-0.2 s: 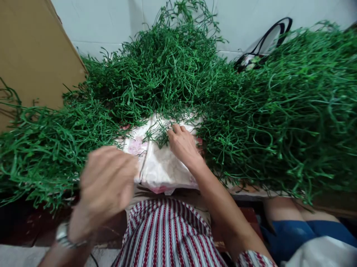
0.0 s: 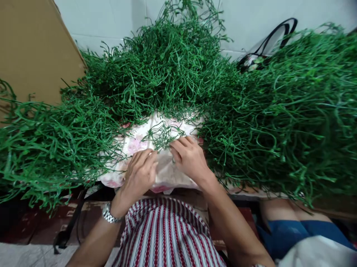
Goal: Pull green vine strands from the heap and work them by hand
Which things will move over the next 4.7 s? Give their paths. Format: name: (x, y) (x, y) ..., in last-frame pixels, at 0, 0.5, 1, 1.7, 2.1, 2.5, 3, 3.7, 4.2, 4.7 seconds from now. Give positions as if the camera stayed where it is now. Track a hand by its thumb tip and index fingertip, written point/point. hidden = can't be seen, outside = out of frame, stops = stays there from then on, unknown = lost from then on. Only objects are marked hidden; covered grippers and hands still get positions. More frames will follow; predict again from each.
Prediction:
small tangle of green vine strands: (163, 136) (170, 150) (184, 175) (200, 180) (186, 179) (180, 181) (174, 178) (163, 176) (177, 178) (167, 180)
left hand: (155, 163)/(162, 153) (157, 159)/(166, 150) (174, 173)/(175, 179) (179, 182)/(187, 179) (177, 180)/(180, 185) (177, 185)/(179, 191) (176, 187)/(178, 192) (162, 195)/(164, 204) (177, 182)/(178, 186) (158, 197)/(162, 207)
right hand: (173, 146)/(171, 148) (181, 187)/(173, 186) (192, 200)/(181, 201) (198, 184)/(196, 177) (187, 190)/(183, 174) (184, 193)/(181, 183) (184, 191)/(184, 186) (210, 215)/(211, 220) (178, 193)/(177, 184) (209, 217)/(213, 222)

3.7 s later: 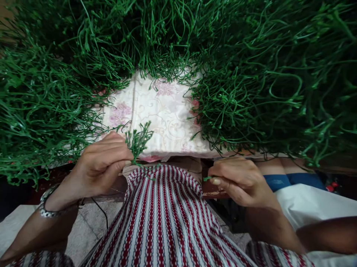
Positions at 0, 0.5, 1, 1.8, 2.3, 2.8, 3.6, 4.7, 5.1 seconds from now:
small tangle of green vine strands: (138, 142) (155, 143) (142, 147) (156, 147) (148, 141) (149, 138) (149, 141) (156, 144) (156, 145)
left hand: (143, 163)/(145, 171) (161, 148)/(162, 152) (136, 165)/(140, 175) (162, 126)/(158, 127) (142, 109)/(138, 110) (146, 108)/(144, 110) (149, 135)/(150, 138) (157, 141)/(156, 149) (156, 140)/(152, 150)
right hand: (198, 178)/(199, 183) (162, 159)/(163, 150) (196, 181)/(201, 185) (156, 140)/(160, 148) unknown

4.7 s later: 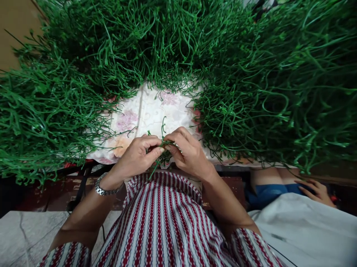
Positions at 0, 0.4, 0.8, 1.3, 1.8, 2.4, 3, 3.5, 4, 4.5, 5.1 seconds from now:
small tangle of green vine strands: (162, 151) (162, 151) (159, 169) (158, 182) (152, 186) (157, 159) (157, 158) (159, 156) (166, 152) (148, 149) (156, 151)
bundle of short green vine stems: hidden hidden hidden hidden hidden hidden (166, 150) (168, 156) (174, 160) (167, 191) (168, 142)
left hand: (163, 148)/(162, 155) (162, 146)/(158, 156) (151, 182)/(151, 195) (145, 194)/(148, 206) (144, 187)/(141, 203) (161, 149)/(159, 146) (158, 142)/(155, 143) (158, 141)/(158, 145) (164, 141)/(165, 146) (141, 123)/(146, 126) (157, 130)/(156, 133)
right hand: (167, 145)/(164, 142) (166, 149)/(164, 150) (180, 187)/(184, 193) (187, 195)/(191, 207) (208, 184)/(202, 194) (157, 157)/(156, 147) (161, 151)/(170, 159) (162, 156)/(171, 167) (166, 160)/(176, 170) (169, 179)/(177, 193) (160, 145)/(161, 148)

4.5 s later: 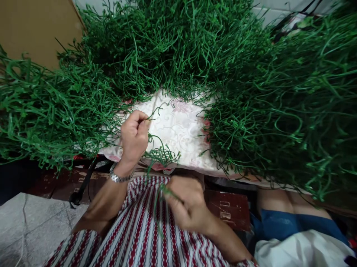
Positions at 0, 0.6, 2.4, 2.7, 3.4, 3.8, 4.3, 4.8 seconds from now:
small tangle of green vine strands: (158, 152) (165, 155) (165, 160) (170, 156) (167, 154) (176, 155) (182, 156) (173, 164)
bundle of short green vine stems: (173, 195) (177, 148) (192, 166) (212, 159) (189, 151) (194, 147) (215, 147) hidden
left hand: (154, 127)/(159, 130) (168, 135)/(167, 138) (160, 111)/(151, 114) (156, 111)/(146, 119) (143, 123)/(148, 115) (167, 157)/(179, 159) (173, 167)/(179, 166) (169, 157)/(178, 162)
right hand: (175, 184)/(182, 198) (169, 150)/(170, 153) (180, 165)/(176, 167) (198, 154)/(191, 147) (183, 150)/(183, 156) (185, 145)/(184, 153) (211, 138)/(202, 141) unknown

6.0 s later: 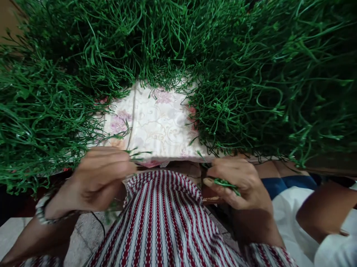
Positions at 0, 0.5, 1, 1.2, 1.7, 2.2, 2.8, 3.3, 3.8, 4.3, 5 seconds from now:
small tangle of green vine strands: (129, 165) (166, 160) (157, 176) (156, 185) (151, 188) (140, 190) (160, 151) (142, 145) (152, 141) (145, 141) (150, 139)
bundle of short green vine stems: (226, 185) (174, 150) (171, 167) (175, 171) (174, 171) (190, 181) (167, 148) (154, 170) (158, 157) (161, 143) (163, 150)
left hand: (138, 172)/(145, 177) (159, 144)/(163, 145) (158, 152)/(160, 156) (161, 157)/(161, 161) (160, 166)/(156, 171) (148, 165)/(143, 173) (159, 138)/(157, 142) (145, 114)/(138, 118) (153, 115)/(145, 119) (146, 114)/(139, 120) (147, 145)/(145, 143)
right hand: (196, 183)/(199, 186) (162, 154)/(160, 140) (160, 168)/(166, 175) (163, 172)/(168, 179) (165, 170)/(165, 171) (180, 174)/(180, 177) (151, 155)/(154, 146) (153, 162)/(152, 168) unknown

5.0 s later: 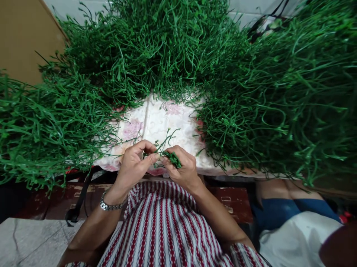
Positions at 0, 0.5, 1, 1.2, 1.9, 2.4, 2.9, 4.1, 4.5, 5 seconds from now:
small tangle of green vine strands: (162, 148) (161, 154) (164, 155) (161, 159) (172, 208) (151, 153) (153, 141) hidden hidden hidden
bundle of short green vine stems: (173, 159) (171, 163) (174, 164) (173, 168) (186, 235) (229, 178) (167, 162) (186, 172) outside hidden
left hand: (159, 154)/(157, 152) (159, 157)/(161, 158) (162, 159)/(163, 159) (160, 160)/(160, 165) (151, 212)/(154, 226) (145, 159)/(144, 163) (156, 148)/(153, 148) (30, 98)/(19, 105) unknown
right hand: (163, 157)/(163, 155) (164, 162)/(162, 158) (167, 160)/(164, 158) (169, 165)/(166, 165) (181, 227)/(185, 218) (200, 169)/(197, 171) (155, 166)/(158, 166) (177, 168)/(174, 170) (295, 167)/(304, 163) outside

